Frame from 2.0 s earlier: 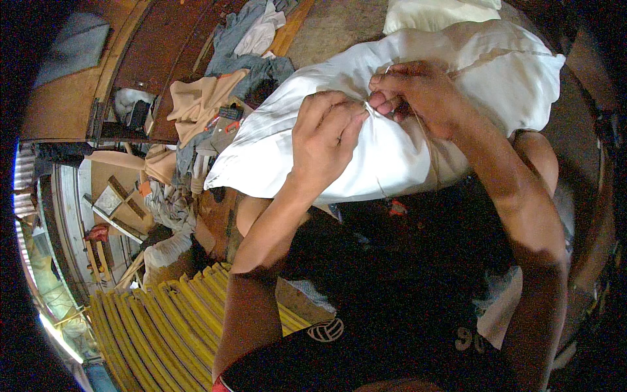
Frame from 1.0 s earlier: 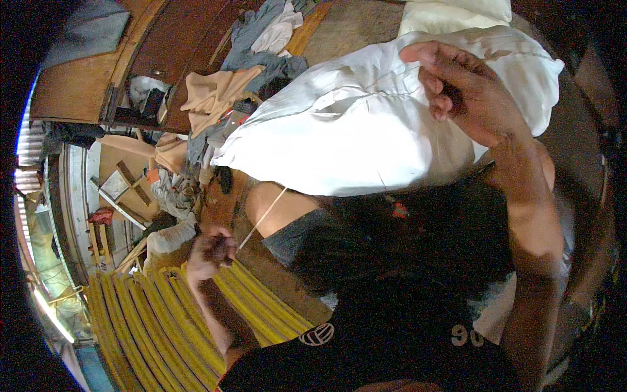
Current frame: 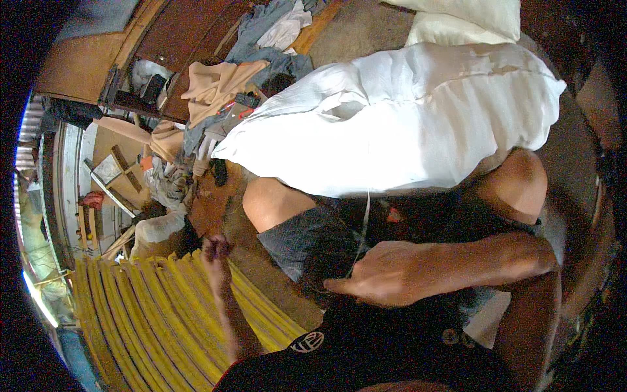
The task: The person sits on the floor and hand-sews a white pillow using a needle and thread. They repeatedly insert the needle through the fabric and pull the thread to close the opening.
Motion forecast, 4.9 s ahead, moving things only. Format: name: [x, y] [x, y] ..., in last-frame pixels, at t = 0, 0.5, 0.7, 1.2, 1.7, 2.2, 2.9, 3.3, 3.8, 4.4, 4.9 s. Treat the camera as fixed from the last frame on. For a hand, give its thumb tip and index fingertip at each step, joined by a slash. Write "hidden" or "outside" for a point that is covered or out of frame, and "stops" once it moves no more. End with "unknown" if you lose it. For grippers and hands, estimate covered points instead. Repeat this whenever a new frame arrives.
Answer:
large white pillow: [394, 120] [394, 120] [394, 120] [389, 121] [387, 125] stops
curved needle with thread: [218, 243] [346, 155] [391, 97] [380, 81] [369, 88] [359, 98] [354, 110] [369, 101] [366, 103] [366, 103] [372, 102]
left hand: [221, 249]/[222, 246] [326, 165]/[325, 157] [377, 125]/[376, 106] [341, 106]/[342, 98] [340, 110]/[343, 99] [343, 111]/[342, 106] [342, 109]/[342, 104] [359, 129]/[351, 123] [350, 124]/[347, 118] [353, 123]/[351, 117] [354, 119]/[353, 115]
right hand: [353, 298]/[357, 289] [375, 155]/[364, 151] [450, 63]/[426, 63] [395, 72]/[392, 73] [387, 82]/[377, 80] [379, 93]/[371, 92] [367, 103]/[363, 103] [380, 89]/[374, 90] stops

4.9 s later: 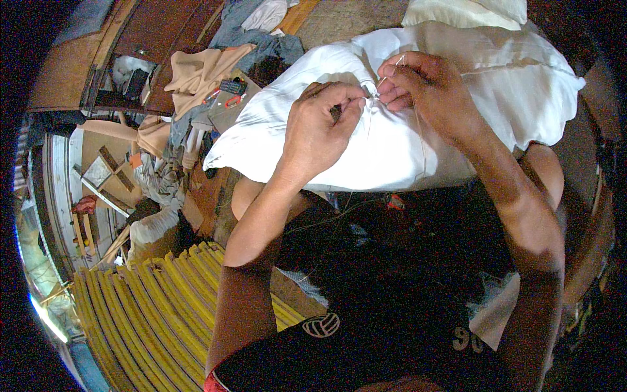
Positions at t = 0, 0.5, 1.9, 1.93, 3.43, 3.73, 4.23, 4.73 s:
large white pillow: [394, 114] [397, 116] [408, 111] stops
curved needle with thread: [379, 83] [377, 89] [339, 114] [342, 115] [269, 321] [247, 285] [325, 233] [388, 98]
left hand: [359, 103]/[357, 98] [360, 104]/[354, 99] [319, 124]/[313, 121] [321, 117]/[317, 115] [275, 311]/[271, 314] [257, 269]/[255, 270] [306, 222]/[293, 221] [367, 118]/[360, 108]
right hand: [388, 68]/[380, 75] [388, 71]/[379, 71] [368, 85]/[357, 90] [368, 84]/[357, 89] [341, 200]/[327, 188] [357, 316]/[350, 307] [342, 243]/[325, 204] [419, 86]/[408, 83]

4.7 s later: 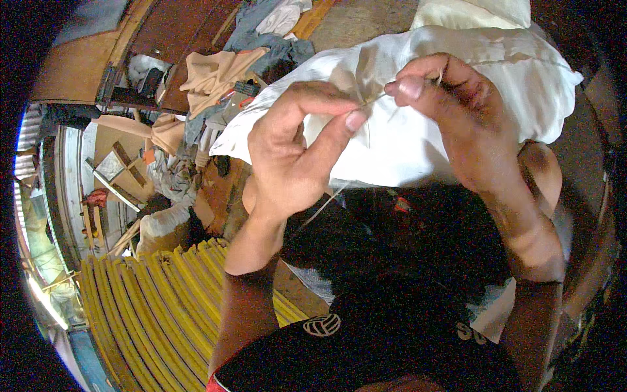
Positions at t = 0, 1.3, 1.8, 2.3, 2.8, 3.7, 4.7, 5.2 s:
curved needle with thread: [376, 98] [358, 92] [351, 95] [347, 103] [345, 102] [358, 92] [357, 97] [363, 98]
left hand: [357, 119]/[348, 108] [327, 105]/[325, 100] [327, 103]/[323, 101] [331, 102]/[327, 99] [334, 106]/[337, 100] [344, 118]/[338, 112] [345, 114]/[343, 108] [348, 108]/[350, 101]
right hand: [406, 85]/[397, 83] [376, 89]/[370, 84] [370, 90]/[364, 90] [358, 97]/[358, 97] [361, 99]/[355, 95] [369, 78]/[365, 81] [367, 80]/[363, 87] [370, 81]/[367, 88]

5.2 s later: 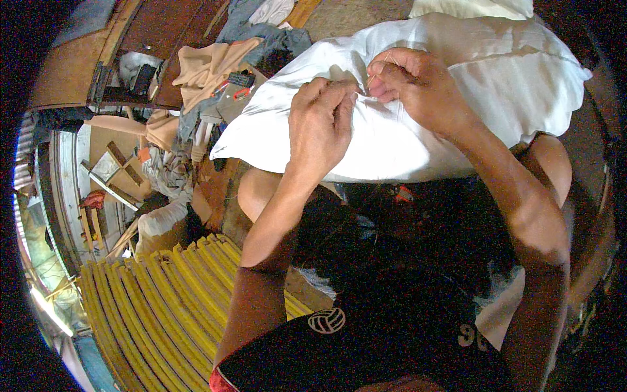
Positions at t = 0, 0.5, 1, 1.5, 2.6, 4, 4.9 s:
curved needle with thread: [366, 86] [365, 88] [371, 85] [370, 87] [325, 74] [220, 222] [149, 230]
left hand: [351, 97]/[353, 90] [358, 102]/[351, 94] [349, 107]/[346, 99] [360, 102]/[350, 93] [308, 61]/[318, 61] [231, 226]/[224, 219] [149, 236]/[150, 230]
right hand: [374, 68]/[371, 76] [376, 67]/[368, 69] [374, 68]/[373, 73] [382, 59]/[375, 67] [368, 94]/[360, 84] [413, 83]/[407, 70] [428, 68]/[418, 57]

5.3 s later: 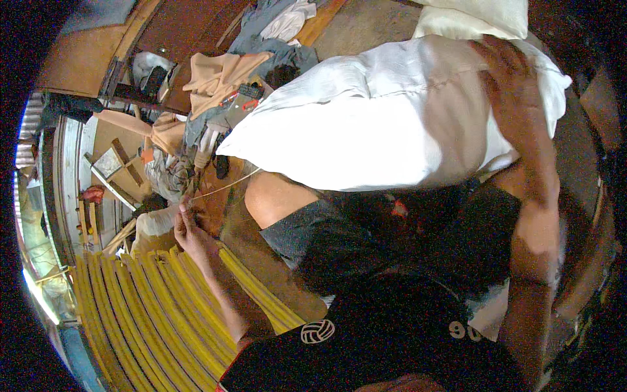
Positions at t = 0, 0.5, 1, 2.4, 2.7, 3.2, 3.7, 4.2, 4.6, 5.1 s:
curved needle with thread: [183, 204] hidden hidden [393, 78] [393, 84] [392, 89] [389, 92] [395, 84] [389, 89] [382, 105]
left hand: [179, 207]/[185, 200] [253, 138]/[258, 135] [223, 222]/[226, 176] [368, 109]/[364, 100] [364, 102]/[363, 96] [366, 103]/[367, 96] [364, 105]/[364, 98] [365, 102]/[366, 95] [365, 101]/[366, 96] [368, 105]/[369, 99]
right hand: [482, 71]/[474, 47] [526, 64]/[524, 56] [491, 80]/[478, 55] [416, 70]/[408, 70] [416, 77]/[409, 78] [414, 84]/[407, 82] [413, 87]/[405, 88] [419, 77]/[410, 80] [413, 81]/[403, 84] [398, 99]/[391, 102]

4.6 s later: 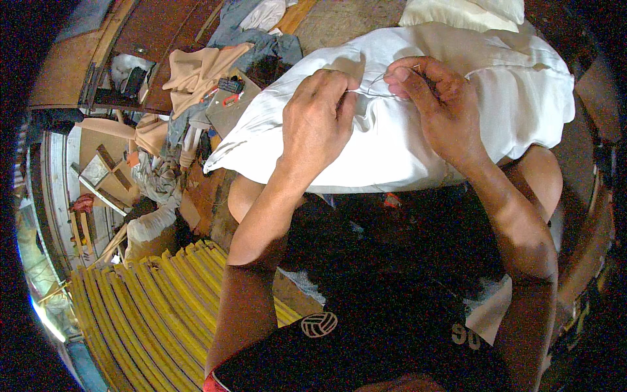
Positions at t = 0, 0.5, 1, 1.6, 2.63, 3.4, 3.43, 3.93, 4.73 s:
curved needle with thread: [375, 79] [368, 97] [385, 85] [380, 88] [380, 90] [375, 96] [375, 96] [377, 92] [77, 238]
left hand: [349, 93]/[350, 87] [353, 97]/[354, 91] [370, 117]/[365, 104] [357, 114]/[353, 105] [358, 114]/[355, 104] [356, 113]/[357, 107] [356, 113]/[357, 107] [368, 115]/[364, 107] [80, 227]/[81, 218]
right hand: [402, 71]/[391, 74] [385, 90]/[378, 93] [405, 71]/[394, 71] [395, 78]/[389, 78] [396, 75]/[387, 74] [388, 80]/[382, 86] [387, 80]/[381, 87] [390, 80]/[381, 75] [402, 66]/[396, 57]

